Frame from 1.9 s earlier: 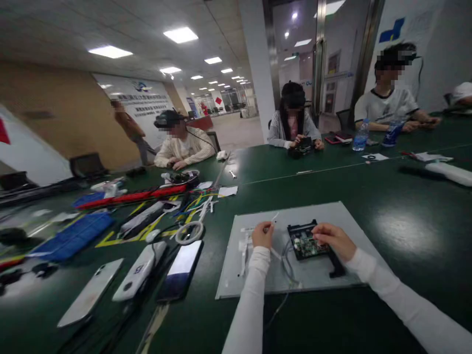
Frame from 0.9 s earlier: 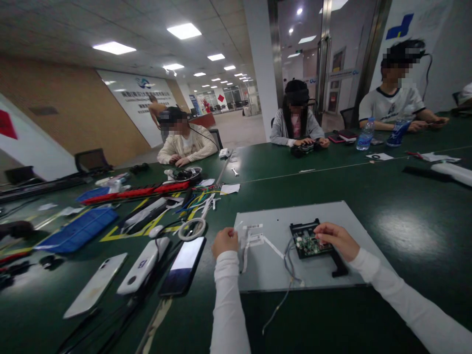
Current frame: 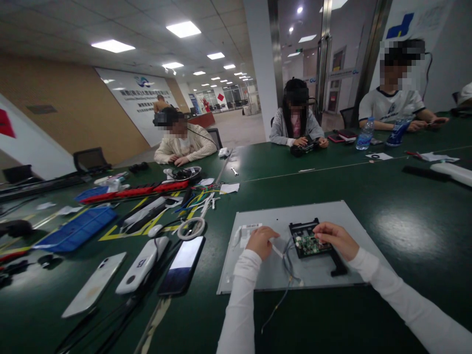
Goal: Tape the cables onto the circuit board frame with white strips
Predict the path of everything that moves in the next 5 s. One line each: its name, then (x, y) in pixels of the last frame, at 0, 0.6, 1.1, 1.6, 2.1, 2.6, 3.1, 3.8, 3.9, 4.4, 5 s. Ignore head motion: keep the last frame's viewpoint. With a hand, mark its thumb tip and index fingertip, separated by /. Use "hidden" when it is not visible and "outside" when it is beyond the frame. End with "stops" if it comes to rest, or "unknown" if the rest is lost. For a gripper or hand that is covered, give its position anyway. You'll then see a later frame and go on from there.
white tape strip: (277, 251) (278, 251) (277, 249) (280, 245) (257, 213) (258, 216) (264, 217) (313, 233) (314, 234) (319, 234) (320, 240)
black circuit board frame with grey cable: (311, 240) (310, 240) (311, 240) (311, 240) (309, 240) (306, 235) (302, 230) stops
left hand: (266, 244)/(280, 237) (270, 242)/(278, 243) (268, 242)/(279, 236) (274, 237)/(277, 229) (242, 223)/(244, 213) (242, 223)/(244, 213) (249, 223)/(250, 213) (303, 243)/(306, 233) (306, 245)/(307, 234) (308, 245)/(309, 234) (305, 245)/(313, 240)
right hand: (318, 236)/(315, 232) (318, 236)/(315, 232) (318, 236)/(315, 232) (318, 235)/(315, 232) (317, 261)/(307, 230) (312, 248)/(307, 229) (315, 241)/(309, 228) (324, 231)/(320, 227) (325, 231)/(321, 227) (331, 234)/(329, 233) (332, 240)/(332, 238)

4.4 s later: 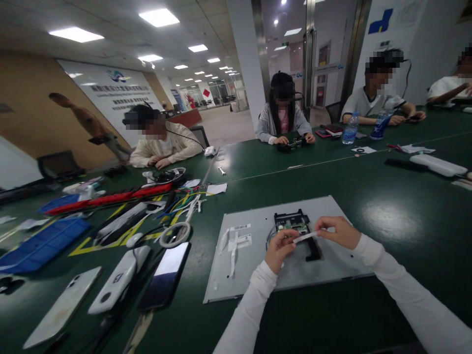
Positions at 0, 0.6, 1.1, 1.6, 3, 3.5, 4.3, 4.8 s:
white tape strip: (305, 237) (307, 243) (311, 245) stops
left hand: (296, 247)/(297, 235) (294, 247)/(301, 241) (299, 256)/(308, 249) (301, 258)/(309, 250) (300, 259)/(308, 250) (300, 259)/(307, 250) stops
right hand: (319, 233)/(317, 233) (320, 240)/(320, 237) (320, 241)/(321, 239) (321, 240)/(323, 239) (320, 243)/(324, 241) (325, 242)/(328, 240) (326, 238)/(330, 238) (324, 243)/(328, 240)

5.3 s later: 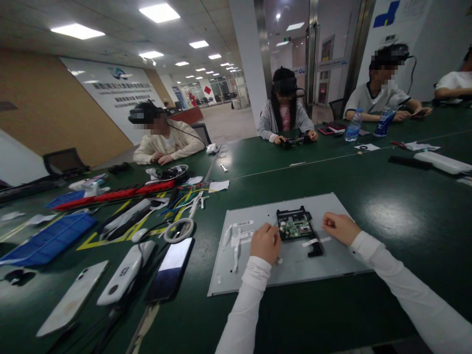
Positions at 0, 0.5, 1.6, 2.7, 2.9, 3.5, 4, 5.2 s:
white tape strip: (237, 254) (236, 236) (235, 233) (291, 242) (291, 242) (283, 237) (276, 243) (273, 240)
left hand: (276, 236)/(281, 231) (241, 241)/(233, 239) (238, 243)/(240, 236) (265, 230)/(263, 223) (266, 233)/(264, 228) (266, 236)/(267, 229) (258, 234)/(264, 227) (259, 232)/(262, 225)
right hand: (325, 227)/(326, 228) (323, 230)/(323, 231) (321, 230)/(322, 231) (306, 246)/(304, 247) (307, 247)/(304, 246) (306, 246)/(302, 245) (292, 251)/(289, 253) (288, 248)/(286, 251)

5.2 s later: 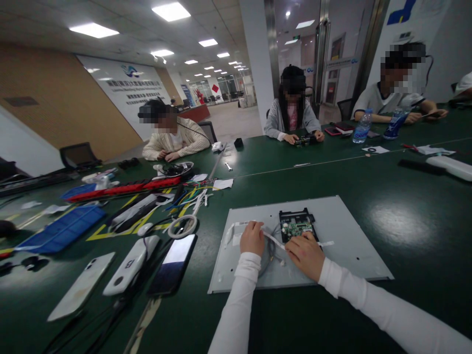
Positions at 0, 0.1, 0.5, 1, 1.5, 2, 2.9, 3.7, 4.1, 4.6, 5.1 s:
white tape strip: (275, 241) (275, 241) (275, 242) (276, 242) (278, 244) (278, 245) (279, 244) (279, 244) (279, 246) (278, 246) (272, 255)
left hand: (261, 232)/(264, 225) (260, 232)/(263, 225) (262, 233)/(262, 230) (264, 235)/(263, 230) (268, 236)/(265, 230) (272, 238)/(267, 230) (275, 241)/(269, 231) (283, 247)/(270, 228) (287, 250)/(271, 226) (290, 253)/(271, 226) (267, 232)/(257, 224)
right hand: (289, 250)/(288, 253) (289, 250)/(288, 253) (290, 251)/(288, 253) (291, 252)/(289, 253) (291, 252)/(289, 254) (291, 252)/(289, 254) (292, 254)/(289, 255) (307, 236)/(302, 234) (307, 238)/(301, 236) (308, 234)/(303, 233) (325, 218)/(326, 209)

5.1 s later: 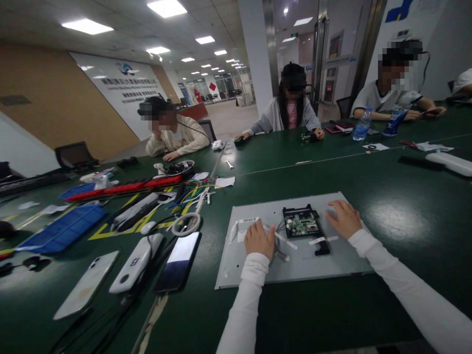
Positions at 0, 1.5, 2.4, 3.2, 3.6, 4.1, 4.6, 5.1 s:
left hand: (272, 227)/(261, 220) (241, 234)/(237, 226) (228, 241)/(228, 233) (228, 236)/(230, 231) (230, 235)/(231, 231) (232, 235)/(232, 234) (232, 235)/(232, 233) (234, 230)/(235, 228)

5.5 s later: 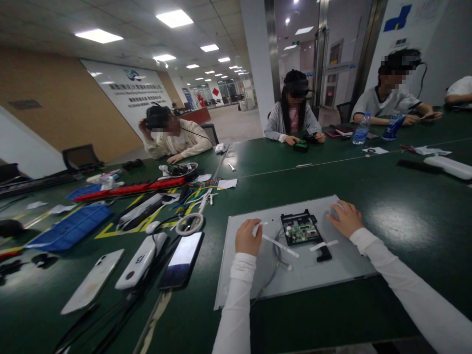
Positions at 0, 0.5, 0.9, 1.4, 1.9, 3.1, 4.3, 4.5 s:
white tape strip: (259, 225) (278, 229) (277, 223) (280, 220) stops
left hand: (260, 226)/(262, 222) (280, 230)/(281, 223) (278, 228)/(279, 221) (274, 225)/(278, 222) (274, 228)/(277, 222) (276, 232)/(280, 227) (280, 232)/(282, 226) (281, 232)/(283, 227)
right hand: (330, 216)/(331, 208) (291, 221)/(290, 221) (287, 218)/(288, 219) (290, 210)/(291, 210) (293, 208)/(292, 208) (294, 212)/(291, 212) stops

